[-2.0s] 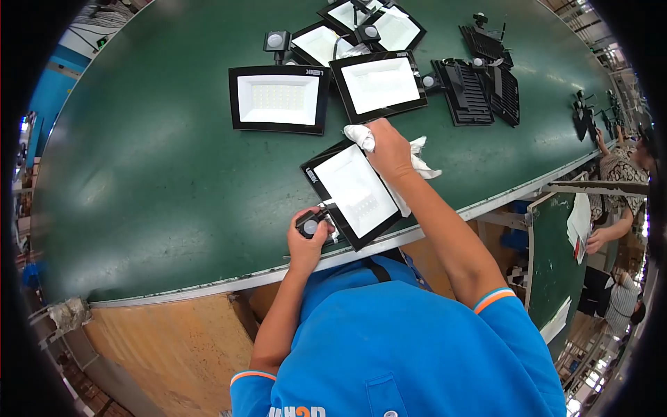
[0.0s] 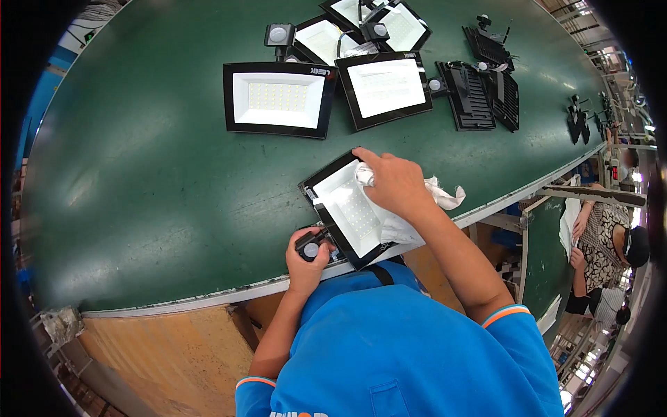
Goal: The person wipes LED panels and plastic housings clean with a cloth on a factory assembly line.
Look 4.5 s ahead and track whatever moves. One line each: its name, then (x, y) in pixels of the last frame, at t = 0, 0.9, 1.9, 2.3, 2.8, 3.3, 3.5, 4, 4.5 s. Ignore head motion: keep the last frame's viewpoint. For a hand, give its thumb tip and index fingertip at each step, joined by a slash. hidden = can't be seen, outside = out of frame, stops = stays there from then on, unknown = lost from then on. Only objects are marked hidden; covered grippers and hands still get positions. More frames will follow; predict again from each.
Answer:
white wiping cloth: (401, 203) (391, 189) (380, 229) (446, 195) (500, 181) (518, 208) (524, 199) (497, 163) (435, 185)
black LED floodlight with sensor: (354, 212) (354, 213) (345, 197) (289, 176) (283, 187) stops
black LED floodlight with sensor: (467, 96) (467, 96) (467, 96) (467, 96) (467, 96) (481, 103) (500, 133) (445, 177) (401, 187)
left hand: (324, 245)/(317, 230) (325, 245)/(317, 230) (310, 229)/(304, 216) (242, 161)/(241, 141) (398, 100)/(393, 82) (459, 99)/(461, 93) (505, 141)/(505, 131) (406, 184)/(408, 201) (334, 208)/(357, 208)
right hand: (372, 184)/(362, 151) (373, 161)/(373, 155) (368, 240)/(359, 231) (438, 199)/(438, 182) (495, 185)/(496, 170) (519, 205)/(523, 192) (533, 183)/(535, 174) (506, 148)/(508, 132) (434, 168)/(434, 155)

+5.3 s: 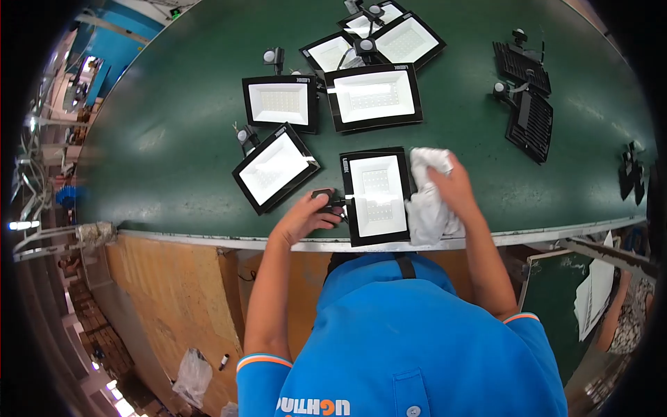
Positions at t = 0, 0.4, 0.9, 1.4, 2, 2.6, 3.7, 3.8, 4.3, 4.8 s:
white wiping cloth: (429, 198) (399, 189) (351, 178) (365, 180) (378, 179) (418, 202) (384, 160) (423, 170) (421, 227) (447, 220)
black LED floodlight with sensor: (376, 197) (375, 199) (378, 203) (376, 201) (370, 199) (376, 196) (371, 198) (373, 196) (213, 161) (219, 142)
left hand: (324, 194)/(332, 194) (341, 209)/(341, 199) (342, 215)/(340, 201) (338, 218)/(339, 200) (296, 271)/(303, 255) (342, 211)/(341, 198) (341, 214)/(337, 200) (338, 214)/(335, 200) (165, 182)/(167, 170) (193, 168)/(198, 168)
right hand: (428, 170)/(429, 155) (387, 169)/(393, 154) (349, 169)/(345, 163) (359, 174)/(354, 161) (373, 165)/(372, 150) (408, 204)/(411, 184) (375, 160)/(369, 144) (415, 156)/(415, 138) (429, 212)/(439, 196) (457, 194)/(464, 183)

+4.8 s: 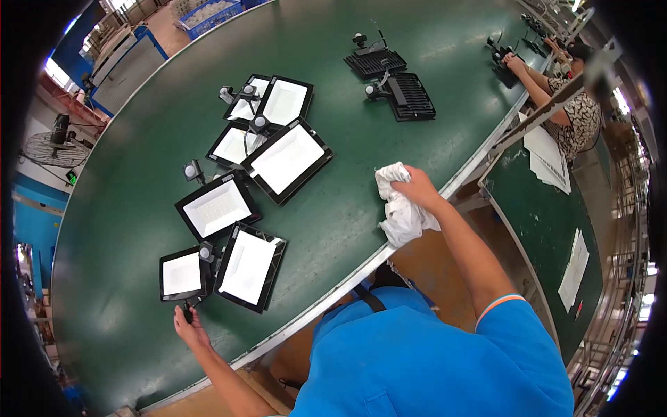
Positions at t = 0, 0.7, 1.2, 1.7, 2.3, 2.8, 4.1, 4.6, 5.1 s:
white wiping cloth: (401, 206) (460, 202) (474, 191) (416, 178) (393, 206) (402, 199) (334, 191) (365, 184) (390, 178)
black LED floodlight with sensor: (410, 97) (410, 97) (426, 106) (394, 175) (355, 201) (363, 199) (360, 204) stops
left hand: (175, 309)/(179, 307) (375, 103)/(386, 93) (418, 125)/(415, 111) (343, 166)/(355, 177) (321, 220)/(318, 236) (328, 231)/(324, 224) (344, 235)/(332, 232) stops
right hand: (394, 184)/(392, 173) (457, 196)/(453, 187) (473, 184)/(472, 176) (414, 161)/(411, 152) (387, 203)/(385, 183) (399, 188)/(399, 172) (326, 195)/(317, 192) (355, 195)/(347, 187) (376, 180)/(370, 173)

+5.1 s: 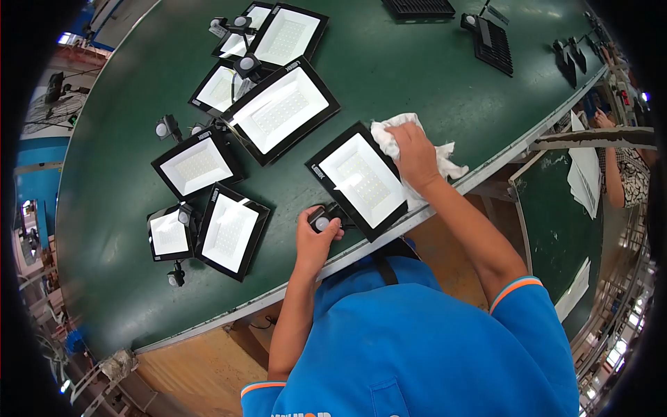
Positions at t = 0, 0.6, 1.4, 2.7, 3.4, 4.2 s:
white wiping cloth: (409, 154) (365, 144) (440, 43) (431, 183) (549, 214) (447, 133)
black LED floodlight with sensor: (361, 180) (353, 188) (305, 202) stops
black LED floodlight with sensor: (419, 8) (419, 8) (419, 8) (373, 117) (385, 134) (400, 161)
left hand: (336, 219)/(321, 209) (331, 223)/(316, 213) (271, 235)/(256, 220) (375, 165)/(370, 132) (399, 164)/(396, 148) (377, 168)/(392, 161)
right hand: (391, 153)/(384, 142) (330, 153)/(321, 147) (434, 14)/(434, 10) (399, 156)/(385, 138) (587, 193)/(587, 180) (423, 130)/(421, 121)

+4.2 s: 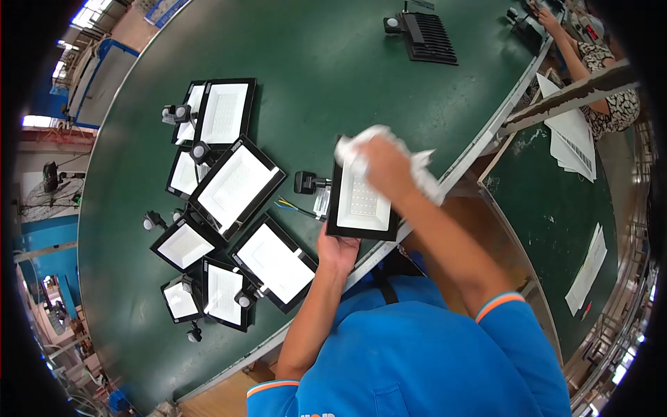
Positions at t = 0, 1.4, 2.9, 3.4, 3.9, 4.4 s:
white wiping cloth: (386, 162) (402, 171) (387, 142) (438, 130) (417, 143) (416, 144)
right hand: (360, 167)/(355, 160) (377, 181)/(370, 165) (367, 155)/(364, 138) (425, 116)/(430, 111) (386, 142)/(392, 130) (390, 138)/(393, 131)

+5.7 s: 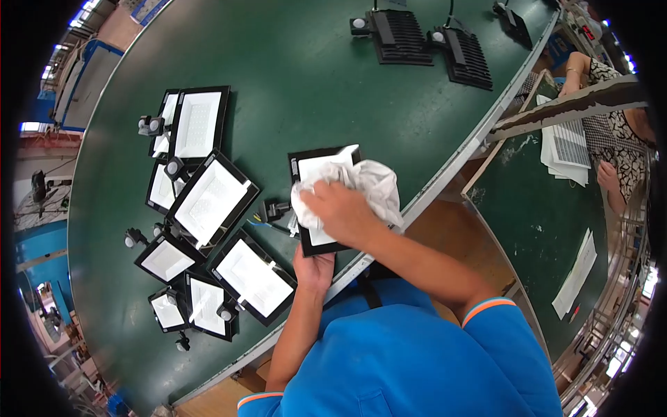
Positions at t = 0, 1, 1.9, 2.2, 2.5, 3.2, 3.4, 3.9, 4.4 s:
white wiping cloth: (349, 193) (456, 261) (529, 238) (529, 238) (529, 238) (529, 238) (529, 238) hidden hidden
black LED floodlight with sensor: (327, 200) (330, 196) (333, 199) (329, 202) (335, 201) (319, 209) (311, 213) (301, 215) (301, 215)
left hand: (304, 233)/(314, 220) (303, 229)/(316, 216) (302, 237)/(317, 246) (252, 214)/(254, 219) (245, 201)/(273, 208) (256, 205)/(262, 217) (248, 213)/(246, 220) (325, 354)/(319, 351) (368, 351)/(378, 352)
right hand: (324, 195)/(310, 181) (466, 258)/(464, 243) (349, 180)/(354, 152) (351, 181)/(356, 153) (356, 181)/(361, 153) (338, 189)/(336, 161) (333, 185)/(327, 159) (314, 273)/(312, 280) (267, 251)/(267, 256)

